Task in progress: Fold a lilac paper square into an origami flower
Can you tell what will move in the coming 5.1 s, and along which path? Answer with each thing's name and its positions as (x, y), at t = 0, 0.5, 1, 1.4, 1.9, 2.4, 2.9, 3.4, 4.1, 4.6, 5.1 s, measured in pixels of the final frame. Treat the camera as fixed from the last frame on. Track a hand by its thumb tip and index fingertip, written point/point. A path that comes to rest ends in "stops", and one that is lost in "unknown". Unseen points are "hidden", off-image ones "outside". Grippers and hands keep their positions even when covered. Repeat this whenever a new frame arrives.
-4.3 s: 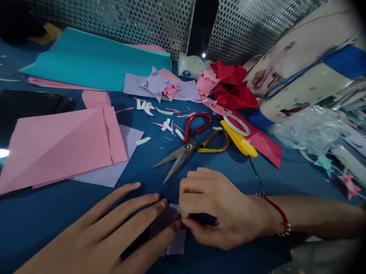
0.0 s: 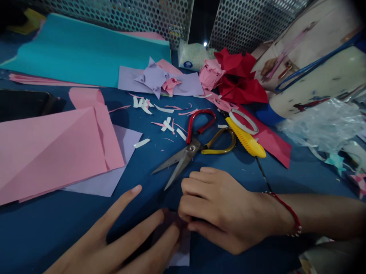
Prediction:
folded lilac paper square: (173, 238) (173, 238) (173, 237) (171, 235) (168, 232) (166, 232) (167, 235) (169, 238) (172, 235) (169, 224) (164, 225)
right hand: (181, 224)/(188, 222) (187, 221)/(205, 216) (185, 220)/(199, 213) (180, 216)/(191, 210) (183, 217)/(195, 215) (179, 223)/(193, 217) (173, 211)/(180, 208) (170, 221)/(180, 209) (171, 225)/(183, 205) (172, 216)/(186, 203) (166, 211)/(175, 202)

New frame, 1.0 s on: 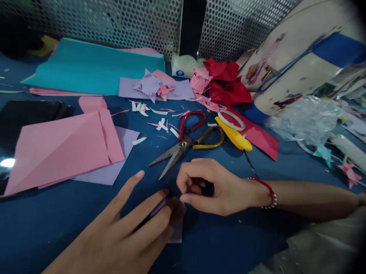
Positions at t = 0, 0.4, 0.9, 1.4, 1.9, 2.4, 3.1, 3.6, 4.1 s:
folded lilac paper square: (168, 221) (165, 219) (163, 217) (161, 217) (162, 218) (163, 219) (165, 215) (163, 207) (159, 211)
left hand: (179, 269)/(176, 225) (184, 272)/(178, 219) (174, 264)/(177, 221) (166, 261)/(174, 221) (147, 205)/(152, 203) (156, 212)/(156, 199) (151, 186)/(169, 193) (171, 187)/(169, 185) (164, 189)/(166, 192)
right hand: (177, 203)/(189, 197) (173, 202)/(183, 197) (175, 201)/(186, 200) (172, 206)/(185, 202) (168, 199)/(174, 197) (163, 204)/(174, 197) (164, 207)/(176, 192) (165, 201)/(178, 190) (161, 200)/(170, 193)

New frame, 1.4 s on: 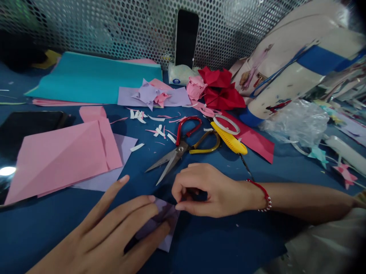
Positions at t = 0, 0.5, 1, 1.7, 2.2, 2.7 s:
folded lilac paper square: (159, 223) (159, 224) (160, 225) (162, 221) (161, 213) (157, 217)
left hand: (164, 269)/(173, 228) (145, 211)/(150, 209) (153, 218)/(154, 205) (148, 192)/(166, 198) (168, 192)/(167, 190) (161, 195)/(164, 198)
right hand: (169, 212)/(182, 207) (165, 204)/(171, 202) (160, 210)/(172, 202) (162, 212)/(173, 197) (163, 207)/(175, 195) (159, 206)/(168, 198)

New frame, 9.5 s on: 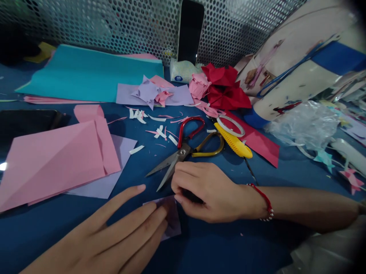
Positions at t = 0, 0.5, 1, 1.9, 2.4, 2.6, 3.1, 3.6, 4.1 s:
left hand: (144, 250)/(167, 230) (156, 255)/(189, 228) (152, 271)/(181, 232) (142, 216)/(151, 214) (129, 211)/(150, 220) (134, 215)/(152, 221) (143, 202)/(150, 214) (137, 200)/(147, 217) (140, 197)/(147, 208)
right hand: (175, 194)/(180, 201) (172, 194)/(182, 203) (173, 197)/(183, 203) (168, 213)/(168, 203) (172, 214)/(161, 211) (172, 220)/(162, 218) (171, 218)/(166, 222) (168, 218)/(160, 226) (168, 218)/(162, 224)

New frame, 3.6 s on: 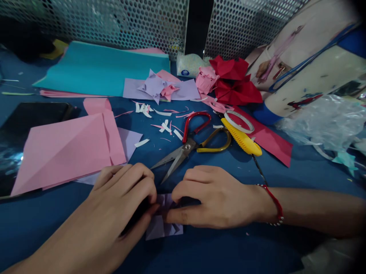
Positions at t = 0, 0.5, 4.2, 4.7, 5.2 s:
folded lilac paper square: (164, 216) (164, 217) (163, 217) (163, 215) (172, 223)
left hand: (141, 191)/(150, 208) (144, 188)/(151, 199) unknown
right hand: (171, 211)/(163, 218) (170, 211)/(165, 217) (173, 212)/(167, 217) (176, 209)/(164, 204) (171, 212)/(167, 201)

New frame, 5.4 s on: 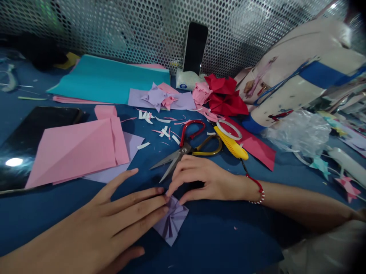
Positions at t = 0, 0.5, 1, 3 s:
left hand: (146, 239)/(177, 211) (150, 248)/(177, 218) (150, 246)/(166, 218) (134, 211)/(161, 220)
right hand: (169, 212)/(164, 199) (166, 206)/(166, 195) (188, 204)/(183, 210) (168, 205)/(172, 208)

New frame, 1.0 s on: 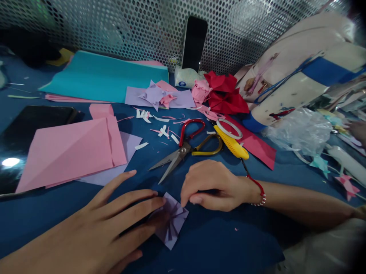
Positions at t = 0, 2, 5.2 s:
left hand: (149, 248)/(166, 219) (133, 214)/(160, 222) (160, 192)/(156, 211)
right hand: (188, 208)/(182, 212) (168, 207)/(172, 209) (171, 230)/(173, 222)

